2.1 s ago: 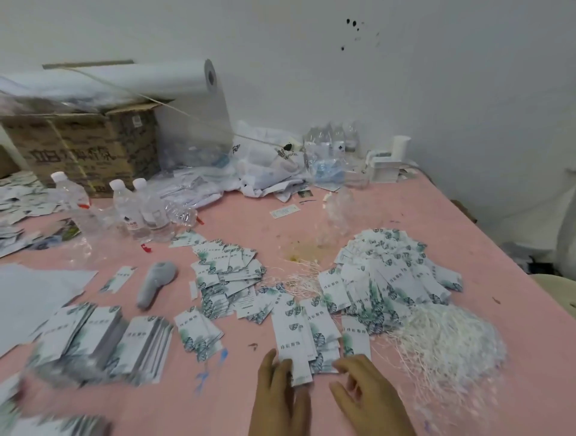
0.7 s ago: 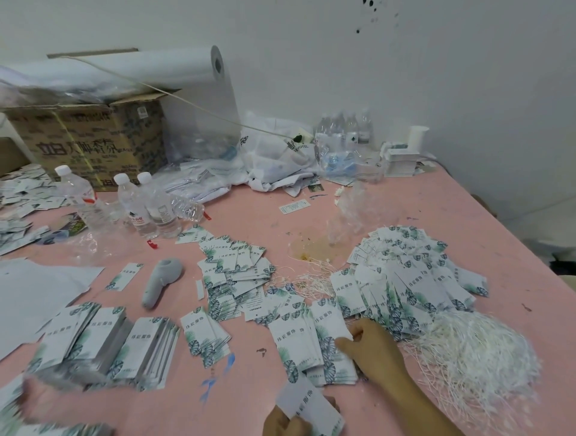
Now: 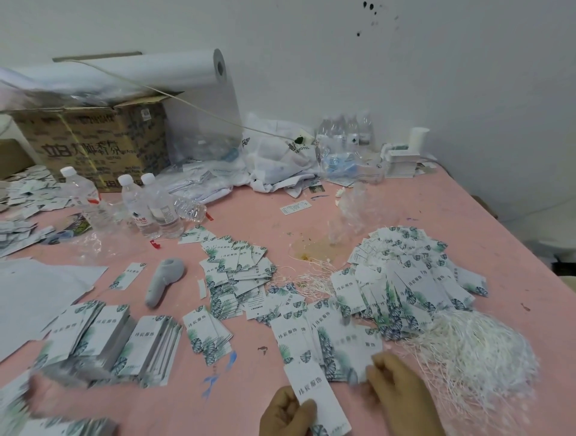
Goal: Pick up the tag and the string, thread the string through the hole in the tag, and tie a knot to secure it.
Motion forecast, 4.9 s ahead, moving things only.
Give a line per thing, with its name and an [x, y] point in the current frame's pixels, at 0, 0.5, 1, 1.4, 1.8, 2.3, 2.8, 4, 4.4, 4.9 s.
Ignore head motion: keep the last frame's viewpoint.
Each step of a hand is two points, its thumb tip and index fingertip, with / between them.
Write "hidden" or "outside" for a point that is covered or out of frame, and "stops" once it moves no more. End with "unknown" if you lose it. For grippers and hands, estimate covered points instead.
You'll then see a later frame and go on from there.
white leaf-print tag: [317, 400] hidden hidden hidden hidden hidden hidden hidden hidden [321, 425]
white leaf-print tag: [353, 351] [338, 421] [333, 423] [331, 419] [330, 424] outside outside outside outside outside
white string: hidden hidden hidden [401, 330] [366, 372] [349, 426] [370, 421] [359, 394] [343, 408] hidden
left hand: [322, 416]/[322, 415] [345, 433]/[343, 405] [343, 413]/[336, 373] [342, 410]/[332, 368] [342, 410]/[338, 380] [352, 415]/[335, 391] [335, 405]/[329, 385] [332, 417]/[341, 391] [345, 417]/[334, 395] [335, 413]/[336, 392]
right hand: [367, 373]/[363, 378] outside [402, 352]/[397, 350] [392, 342]/[393, 356] [360, 385]/[357, 386] outside outside [365, 397]/[353, 392] [343, 412]/[339, 417] [344, 402]/[345, 415]

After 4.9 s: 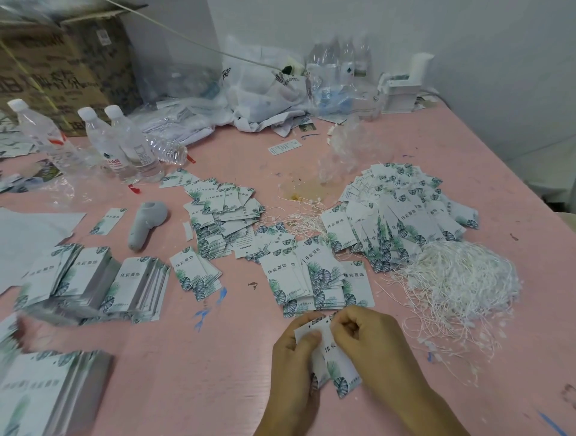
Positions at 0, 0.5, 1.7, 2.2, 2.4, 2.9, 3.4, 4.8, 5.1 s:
white leaf-print tag: [310, 346] [304, 356] [309, 346] [310, 345] [306, 346] [315, 347] [319, 347] [320, 352] hidden
white leaf-print tag: [337, 358] [331, 358] [341, 374] [350, 361] hidden hidden hidden [337, 355] [352, 359]
white string: hidden hidden hidden [329, 327] [324, 327] [317, 322] hidden [341, 322] [333, 318]
left hand: [323, 335]/[325, 318] [309, 333]/[330, 325] [341, 337]/[327, 320] [331, 324]/[318, 311] [329, 325]/[316, 313] [325, 331]/[317, 328] [336, 337]/[330, 329] [275, 303]/[284, 306] [306, 305]/[312, 311]
right hand: [332, 325]/[333, 336] [331, 327]/[333, 340] [328, 333]/[337, 348] [333, 323]/[330, 312] [322, 331]/[318, 323] [318, 326]/[317, 327] [323, 326]/[325, 331] [379, 333]/[366, 327] [362, 323]/[353, 312]

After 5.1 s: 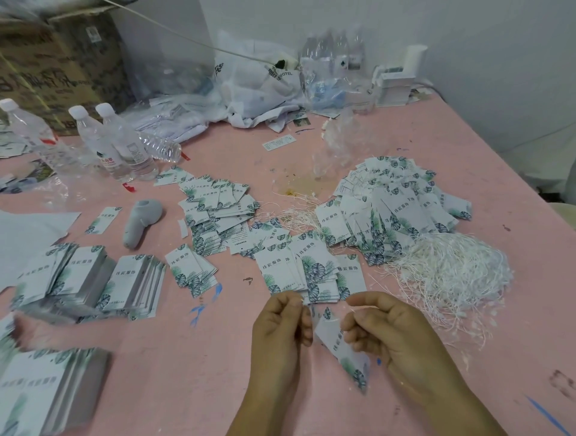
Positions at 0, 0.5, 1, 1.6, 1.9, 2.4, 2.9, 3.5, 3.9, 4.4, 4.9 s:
white leaf-print tag: [344, 351] [344, 351] [344, 351] [355, 352] [360, 347] [354, 348] [356, 351] [358, 357] [356, 361] stops
white string: [326, 311] [345, 308] [337, 309] [336, 313] stops
left hand: [298, 299]/[305, 304] [340, 324]/[347, 317] [335, 321]/[336, 320] [340, 321]/[333, 316] [339, 318]/[335, 305] [342, 318]/[344, 311] [343, 320]/[343, 326] [336, 321]/[339, 332] [337, 320]/[344, 327] [341, 319]/[341, 320] [339, 320]/[347, 328]
right hand: [354, 315]/[345, 305] [346, 305]/[338, 292] [344, 306]/[337, 290] [339, 318]/[333, 309] [345, 308]/[340, 300] [345, 313]/[337, 310] [345, 313]/[337, 307] [340, 315]/[337, 315] [341, 317]/[333, 312] [343, 314]/[340, 305] [345, 320]/[335, 308]

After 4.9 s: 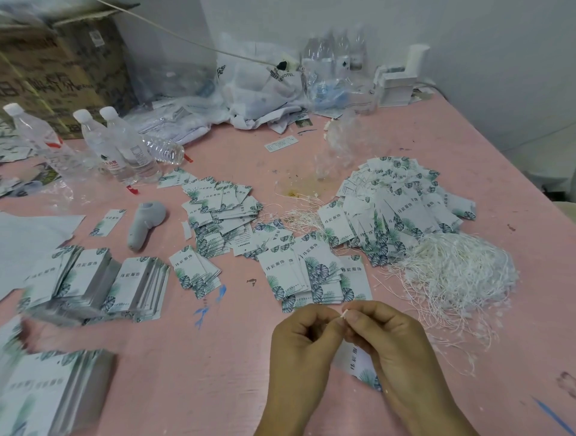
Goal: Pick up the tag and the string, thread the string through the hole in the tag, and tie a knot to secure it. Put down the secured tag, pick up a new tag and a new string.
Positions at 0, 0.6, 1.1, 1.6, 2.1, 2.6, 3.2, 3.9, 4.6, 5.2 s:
white leaf-print tag: [357, 363] [361, 365] [342, 332] [353, 327] [397, 218] [348, 183] stops
white string: [344, 315] [343, 324] [334, 294] [320, 323] hidden hidden hidden hidden hidden hidden
white leaf-print tag: hidden hidden hidden [317, 257] [317, 257] [317, 257] [322, 260] [301, 339] [294, 335] hidden
white leaf-print tag: hidden hidden hidden [278, 271] [278, 271] [278, 271] [278, 271] [278, 271] [278, 270] [296, 333]
left hand: [344, 322]/[351, 330] [345, 328]/[349, 332] [341, 306]/[340, 304] [325, 317]/[323, 317] [339, 327]/[343, 324] [319, 336]/[319, 322] [317, 338]/[322, 325] [309, 325]/[314, 311] [276, 308]/[298, 297] [280, 310]/[302, 298]
right hand: [350, 322]/[339, 310] [338, 331]/[337, 322] [332, 340]/[324, 297] [344, 330]/[337, 310] [395, 215]/[392, 211] [324, 251]/[329, 244] [326, 265]/[326, 268] [329, 322]/[330, 334] [296, 281]/[288, 275] [315, 360]/[307, 345]

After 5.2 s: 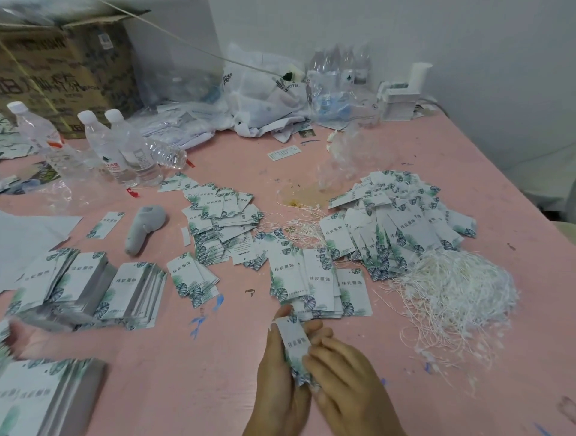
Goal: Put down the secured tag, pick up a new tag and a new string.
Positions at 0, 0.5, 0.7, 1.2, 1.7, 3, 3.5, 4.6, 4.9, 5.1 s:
white leaf-print tag: [295, 348] [308, 365] [307, 366] [308, 366] [308, 367] [313, 370] [313, 370] [316, 367] stops
white string: hidden [388, 301] [388, 301] [409, 285] [459, 250] [332, 344] [334, 353] [327, 335] [328, 327] [338, 334]
left hand: [279, 323]/[302, 311] [293, 319]/[304, 320] [296, 322]/[305, 321] [299, 322]/[304, 320] [298, 323]/[305, 319] [338, 350]/[320, 316] [332, 343]/[318, 317] [313, 339]/[324, 326] [317, 341]/[328, 326] [322, 341]/[326, 325]
right hand: [314, 377]/[306, 361] [401, 321]/[397, 309] [397, 310]/[398, 310] [411, 281]/[410, 281] [467, 228]/[464, 227] [333, 348]/[328, 339] [364, 326]/[365, 314] [334, 338]/[326, 337] [334, 325]/[328, 329] [326, 333]/[324, 335]

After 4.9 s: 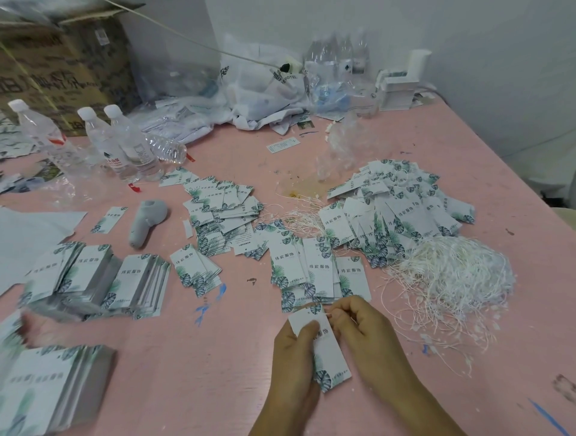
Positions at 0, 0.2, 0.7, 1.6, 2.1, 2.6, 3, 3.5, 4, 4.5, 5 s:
white leaf-print tag: hidden hidden hidden [302, 338] [308, 333] [301, 330] [307, 335] [313, 337] [319, 340] [321, 349] [312, 343]
white leaf-print tag: [320, 349] [319, 350] [322, 354] [333, 358] [343, 363] [341, 360] [339, 349] hidden hidden hidden [343, 334]
white string: [328, 311] [337, 318] [334, 315] [341, 317] [343, 321] [352, 324] [324, 321] hidden hidden hidden [330, 315]
left hand: [317, 326]/[328, 311] [322, 325]/[325, 311] [338, 333]/[327, 309] [317, 334]/[323, 311] [341, 332]/[329, 319] [325, 323]/[317, 319] [325, 317]/[315, 308] [312, 327]/[310, 307] [318, 327]/[326, 315] [320, 321]/[320, 316] [303, 315]/[302, 316]
right hand: [333, 310]/[327, 314] [326, 317]/[323, 319] [325, 316]/[323, 318] [327, 318]/[330, 326] [330, 323]/[332, 329] [360, 305]/[354, 306] [325, 325]/[323, 314] [321, 315]/[323, 322] [318, 315]/[322, 319] [318, 318]/[320, 321] [348, 315]/[341, 312]

